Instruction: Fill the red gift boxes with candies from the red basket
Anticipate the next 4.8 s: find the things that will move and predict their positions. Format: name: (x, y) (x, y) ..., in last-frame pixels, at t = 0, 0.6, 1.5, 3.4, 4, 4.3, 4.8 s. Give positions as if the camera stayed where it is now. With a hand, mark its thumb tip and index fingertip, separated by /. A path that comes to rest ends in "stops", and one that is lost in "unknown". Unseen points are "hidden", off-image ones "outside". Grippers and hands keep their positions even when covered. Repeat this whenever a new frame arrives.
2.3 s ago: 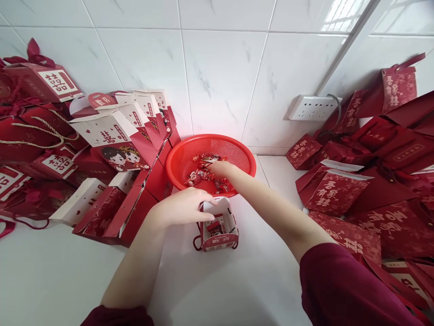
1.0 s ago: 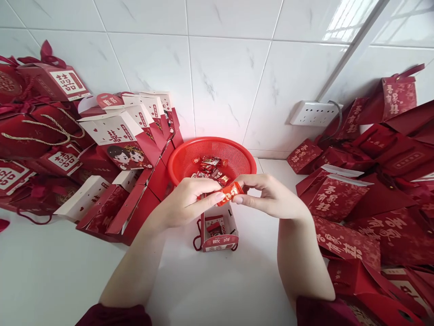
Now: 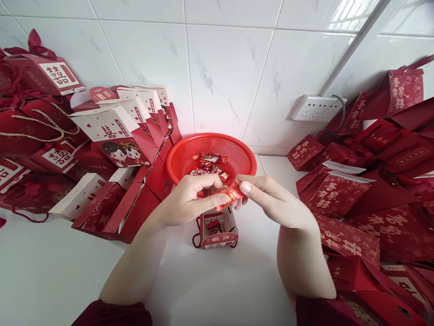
small red gift box with cord handle: (218, 229) (218, 229) (218, 229) (231, 247) (237, 235) (246, 234) (253, 234)
orange-red wrapped candy: (229, 195) (229, 208) (220, 200) hidden hidden hidden hidden
left hand: (230, 197)/(218, 204) (233, 216)/(213, 221) (229, 207)/(227, 204) (217, 251)/(230, 235) (222, 224)/(223, 222) (229, 229)/(230, 221) (234, 234)/(240, 229)
right hand: (238, 187)/(235, 206) (236, 216)/(237, 221) (238, 207)/(237, 209) (241, 220)/(243, 230) (254, 212)/(246, 211) (269, 217)/(265, 223) (270, 218)/(275, 228)

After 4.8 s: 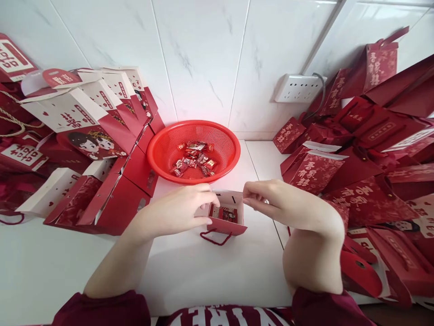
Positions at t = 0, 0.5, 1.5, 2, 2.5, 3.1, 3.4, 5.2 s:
small red gift box with cord handle: (226, 215) (226, 213) (224, 214) (231, 217) (220, 232) (170, 284) (133, 275) (170, 249)
red and cream box with cartoon couple: (78, 122) (78, 122) (78, 122) (78, 122) (78, 122) (78, 122) (78, 122) outside
left hand: (210, 218)/(218, 212) (215, 215)/(212, 225) (213, 210)/(218, 201) (233, 246)/(231, 207) (223, 256)/(222, 214) outside/(163, 256) (129, 298)/(120, 254) outside
right hand: (243, 199)/(248, 208) (234, 200)/(242, 213) (235, 217)/(233, 210) (230, 217)/(233, 201) (238, 203)/(237, 194) (234, 203)/(234, 199) (230, 208)/(229, 202) (170, 282)/(153, 234)

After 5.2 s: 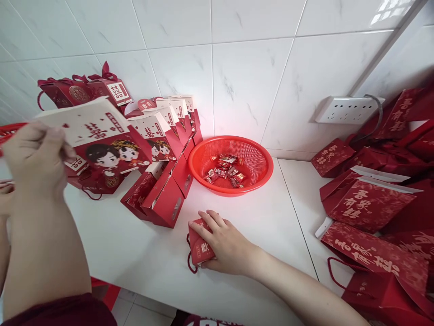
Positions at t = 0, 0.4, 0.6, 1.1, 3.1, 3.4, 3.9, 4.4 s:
small red gift box with cord handle: (202, 242) (202, 240) (202, 240) (202, 241) (114, 128) (117, 130) (111, 132) (126, 118)
red and cream box with cartoon couple: (100, 140) (151, 149) (146, 147) (145, 150) (150, 150) stops
left hand: (69, 130)/(73, 135) (131, 133)/(129, 140) (129, 133)/(126, 138) (132, 143)/(130, 139) (126, 126)/(121, 120) (133, 144)/(115, 125) (135, 152)/(93, 129) (199, 241)/(219, 227)
right hand: (200, 270)/(190, 224) (200, 268)/(191, 224) (200, 268)/(191, 225) (200, 268)/(190, 223) (253, 230)/(243, 213) (252, 229)/(242, 213) (250, 229)/(240, 214) (272, 213)/(261, 194)

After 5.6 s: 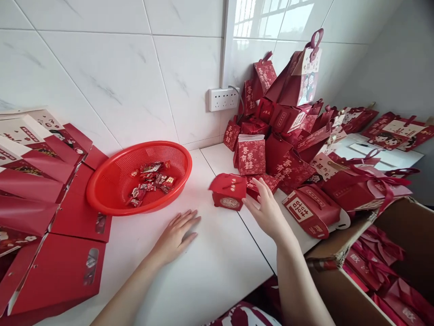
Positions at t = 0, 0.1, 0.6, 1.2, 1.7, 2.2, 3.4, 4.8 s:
small red gift box with curved flaps: (229, 191) (222, 188) (202, 184) stops
closed red floral gift box: (261, 186) (254, 186) (220, 170) stops
red floral gift box with white flaps: (250, 155) (250, 155) (250, 155) (239, 145) (238, 150) stops
red gift box with double-happiness label: (313, 213) (313, 213) (313, 213) (313, 213) (313, 213) (287, 206) (176, 235) (145, 253)
left hand: (196, 233)/(202, 218) (195, 233)/(202, 218) (195, 234)/(202, 219) (198, 234)/(204, 220) (215, 221)/(216, 204) (214, 220)/(214, 203) unknown
right hand: (246, 197)/(253, 179) (255, 193)/(262, 178) (232, 177)/(229, 175) (240, 146)/(241, 139) (243, 150)/(242, 148) (269, 189)/(274, 181) (201, 233)/(192, 237) (166, 229)/(172, 236)

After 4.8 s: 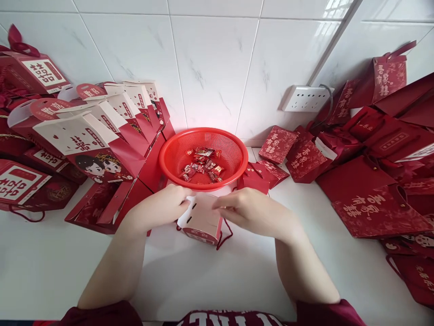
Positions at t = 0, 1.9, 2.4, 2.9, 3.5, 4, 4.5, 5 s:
red gift box with double-happiness label: (202, 220) (228, 218) (212, 216) (216, 228) (220, 209) (221, 207) stops
shiny red and gold wrapped candy: hidden hidden hidden hidden hidden hidden (220, 153) (234, 167)
left hand: (188, 201)/(194, 208) (211, 246)/(217, 255) (207, 213)/(200, 206) (201, 248)/(215, 202) (194, 209)/(199, 204) (233, 230)/(238, 220) (230, 235)/(231, 220) (221, 181)/(215, 180)
right hand: (223, 207)/(224, 216) (236, 211)/(246, 219) (234, 210)/(237, 212) (226, 180)/(227, 183) unknown

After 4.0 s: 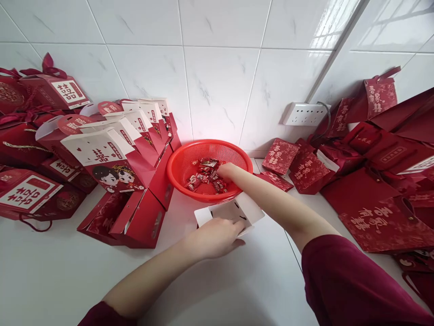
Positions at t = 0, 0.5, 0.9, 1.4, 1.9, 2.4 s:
shiny red and gold wrapped candy: hidden (229, 164) (247, 178) (237, 192) (235, 189) (235, 187)
left hand: (243, 242)/(247, 231) (241, 246)/(241, 231) (234, 191)/(228, 189) (228, 187)/(224, 195) (224, 186)/(219, 197) (224, 185)/(222, 195)
right hand: (214, 179)/(215, 176) (227, 166)/(224, 161) (250, 182)/(254, 179) (243, 199)/(241, 203) (247, 189)/(243, 199) (243, 188)/(244, 198)

